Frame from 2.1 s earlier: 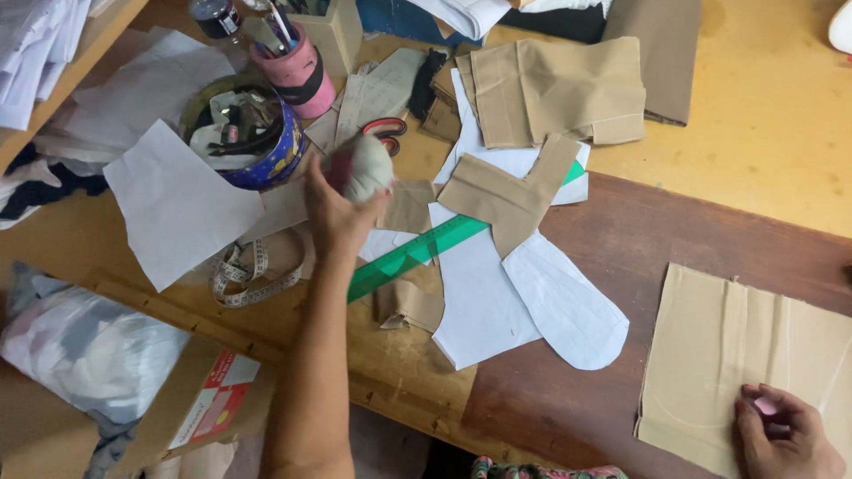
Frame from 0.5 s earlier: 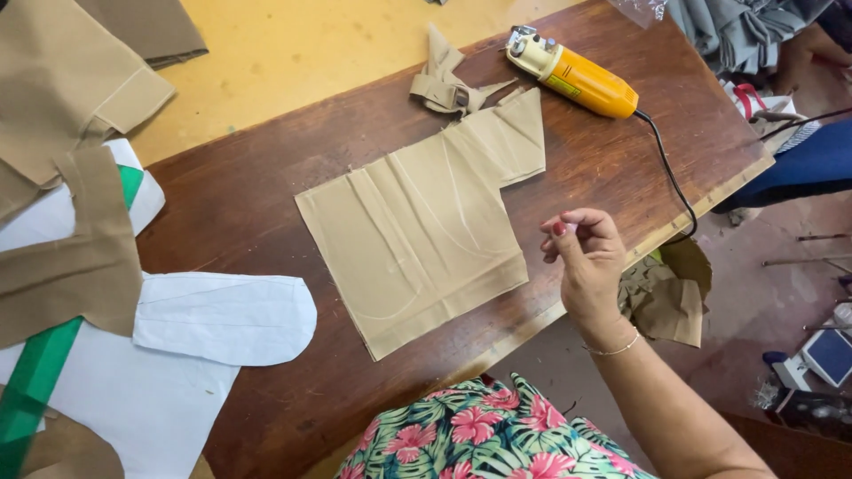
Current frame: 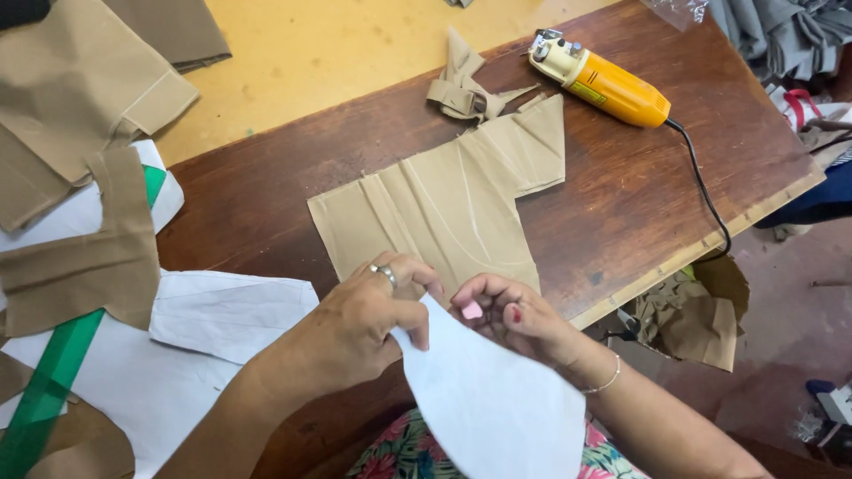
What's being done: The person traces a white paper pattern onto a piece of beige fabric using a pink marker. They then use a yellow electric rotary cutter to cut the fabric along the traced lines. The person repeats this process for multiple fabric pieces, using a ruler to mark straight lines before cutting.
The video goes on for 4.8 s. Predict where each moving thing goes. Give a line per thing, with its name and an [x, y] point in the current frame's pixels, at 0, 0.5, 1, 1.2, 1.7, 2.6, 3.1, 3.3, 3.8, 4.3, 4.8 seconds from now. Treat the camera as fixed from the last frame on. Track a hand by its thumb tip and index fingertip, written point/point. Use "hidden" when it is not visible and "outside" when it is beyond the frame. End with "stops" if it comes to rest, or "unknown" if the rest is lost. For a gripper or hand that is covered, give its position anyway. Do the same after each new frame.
white paper pattern with tapered end: [490, 397] [456, 239] [453, 221] [452, 220] [448, 217] [450, 208] stops
pink tailor's chalk: [471, 310] [486, 211] [476, 195] [476, 194] [469, 191] [490, 213] [473, 201] [454, 177] [491, 181] [501, 230] [519, 243]
left hand: [393, 331]/[413, 349] [404, 222]/[415, 210] [451, 259]/[442, 208] [452, 257]/[441, 208] [452, 251]/[440, 205] [478, 277]/[492, 236] [475, 277]/[489, 239] [473, 276]/[489, 240] [470, 271]/[488, 243] [468, 269]/[490, 245] [461, 261]/[488, 246]
right hand: [506, 312]/[457, 304] [464, 230]/[478, 210] [462, 215]/[469, 190] [462, 214]/[468, 190] [457, 212]/[464, 186] [495, 216]/[493, 207] [474, 205]/[476, 200] [454, 181]/[458, 176] [495, 189]/[494, 182] [500, 234]/[510, 232] [526, 242]/[524, 238]

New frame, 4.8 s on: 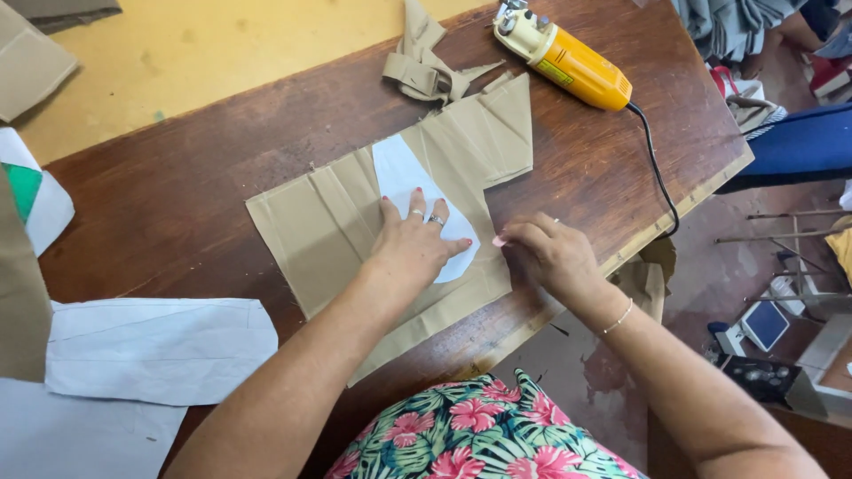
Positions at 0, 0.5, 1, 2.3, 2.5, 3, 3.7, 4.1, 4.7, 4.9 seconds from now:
white paper pattern with tapered end: [418, 197] [419, 202] [415, 198] [410, 192] [406, 186] [400, 181] [428, 207] [395, 194] [69, 353] [69, 353]
pink tailor's chalk: [498, 241] [481, 255] [462, 279] [406, 250] [397, 227] [374, 168] [342, 84] [324, 111] stops
left hand: [436, 261]/[463, 243] [426, 263]/[462, 242] [428, 265]/[461, 240] [476, 288]/[466, 273] [471, 286]/[462, 279] [481, 277]/[462, 270] [465, 278]/[463, 248] [409, 239]/[420, 213] [345, 395]/[334, 360] [442, 377]/[439, 338]
right hand: [506, 239]/[503, 235] [487, 248]/[486, 253] [459, 275]/[463, 275] [405, 256]/[405, 247] [402, 269]/[405, 256] [388, 233]/[392, 215] [356, 87]/[342, 73] [571, 83]/[615, 31] [547, 95]/[578, 34] [560, 90]/[592, 54]

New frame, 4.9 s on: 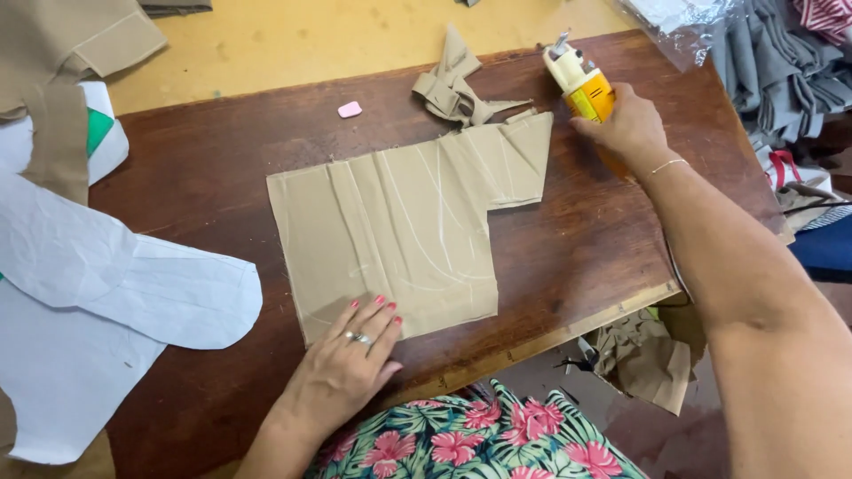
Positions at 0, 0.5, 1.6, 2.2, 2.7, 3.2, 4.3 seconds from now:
yellow electric rotary cutter: [591, 101] [626, 283] [543, 398] [535, 358] [523, 316] [521, 295] [534, 278]
left hand: [397, 364]/[399, 322] [442, 333]/[455, 296] [432, 301]/[442, 303] [435, 303]/[441, 302] [438, 306]/[439, 302] [436, 307]/[439, 303] [426, 301]/[436, 299]
right hand: [572, 122]/[610, 94] [633, 283]/[597, 271] [522, 435]/[543, 421] [513, 387]/[533, 377] [493, 340]/[519, 332] [490, 318]/[517, 317] [519, 312]/[538, 305]

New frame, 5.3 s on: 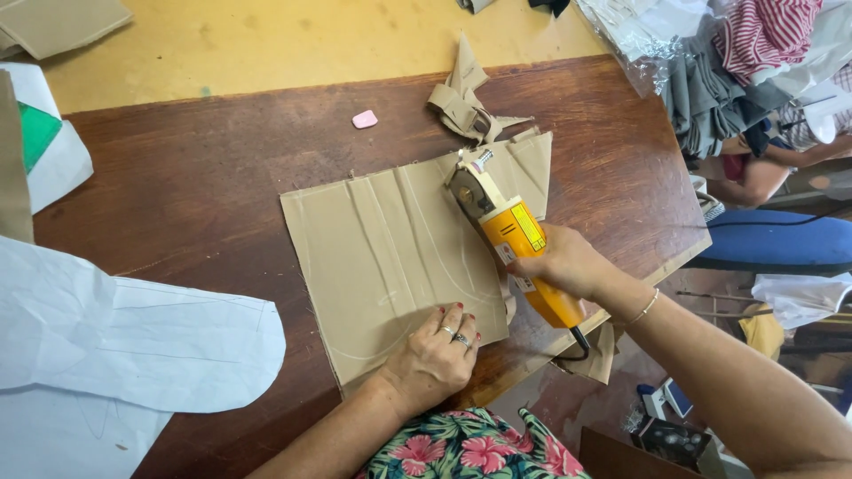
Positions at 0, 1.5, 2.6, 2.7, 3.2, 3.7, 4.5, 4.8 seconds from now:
beige fabric with chalk outlines: [399, 263] [384, 199] [407, 241] [407, 240] [404, 236] stops
yellow electric rotary cutter: [516, 239] [577, 311] [563, 393] [563, 394] [573, 388] [574, 376] [576, 355] [575, 354]
left hand: [472, 336]/[472, 329] [434, 267]/[438, 262] [433, 349]/[433, 346] [426, 349]/[439, 338] [438, 343]/[457, 321] [428, 325]/[453, 315] [442, 329]/[455, 319] [441, 336]/[456, 319]
right hand: [510, 268]/[520, 260] [579, 337]/[562, 330] [564, 435]/[560, 412] [562, 434]/[560, 412] [574, 424]/[570, 403] [573, 410]/[578, 394] [572, 386]/[573, 374] [571, 386]/[573, 373]

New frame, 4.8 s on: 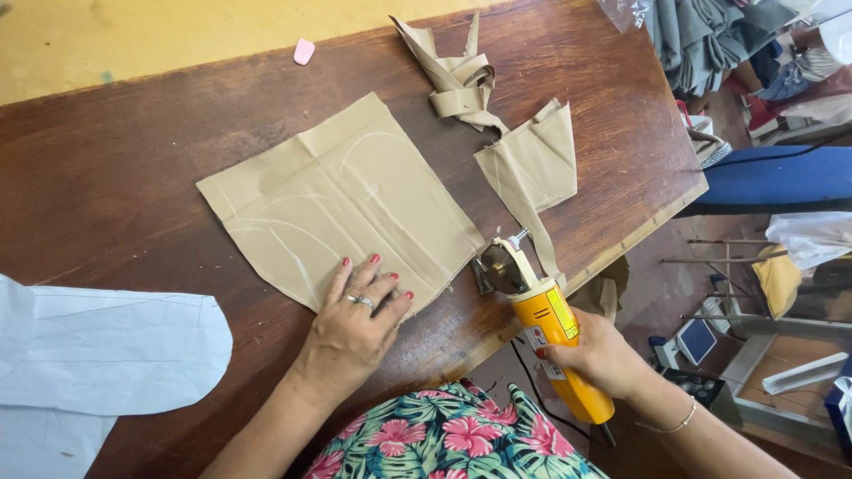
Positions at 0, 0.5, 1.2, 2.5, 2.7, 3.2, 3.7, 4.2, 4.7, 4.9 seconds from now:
beige fabric with chalk outlines: [343, 213] [343, 218] [342, 217] [346, 219] [356, 211] [342, 175] [346, 183] [337, 231] stops
yellow electric rotary cutter: [546, 322] [542, 313] [534, 292] [504, 208] [534, 219] [541, 298] [515, 324] [544, 343] [528, 360] [530, 354]
left hand: [397, 317]/[408, 298] [417, 280]/[381, 206] [416, 283]/[378, 204] [415, 282]/[378, 203] [388, 294]/[390, 206] [449, 336]/[421, 352] [304, 265]/[311, 269] [428, 301]/[434, 304] [390, 334]/[391, 333] [382, 333]/[388, 333]
right hand: [541, 355]/[546, 341] [533, 340]/[540, 327] [521, 322]/[535, 306] [488, 242]/[501, 233] [517, 247]/[523, 242] [542, 324]/[519, 308] [519, 358]/[503, 340] [544, 383]/[535, 363] [524, 400]/[532, 380] [523, 393]/[532, 371]

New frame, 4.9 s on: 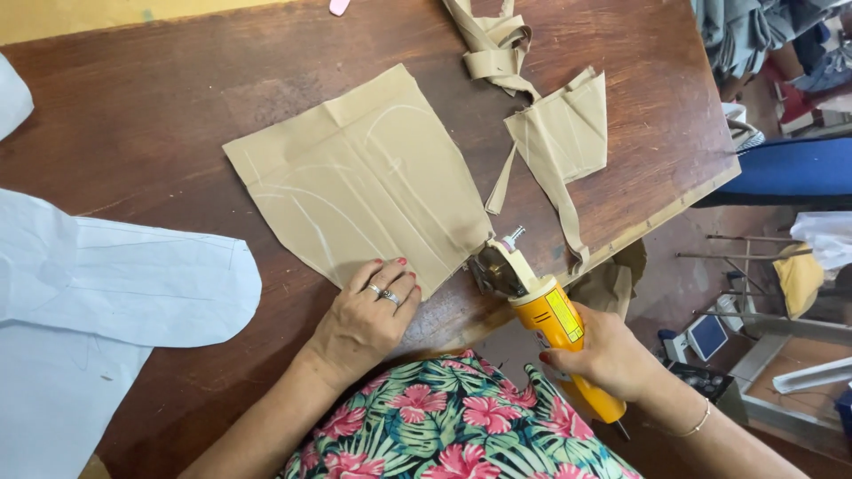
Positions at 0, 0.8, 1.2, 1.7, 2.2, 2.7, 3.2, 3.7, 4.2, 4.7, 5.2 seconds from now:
beige fabric with chalk outlines: [363, 184] [362, 186] [365, 189] [368, 196] [368, 176] [369, 170] stops
left hand: [408, 287]/[414, 289] [408, 289]/[413, 290] [416, 292]/[410, 293] [399, 304]/[408, 300] [402, 285]/[411, 283] [403, 278]/[412, 279] [426, 313]/[396, 324] [427, 301]/[404, 321] [417, 270]/[428, 262] [413, 265]/[424, 267] [412, 264]/[426, 269]

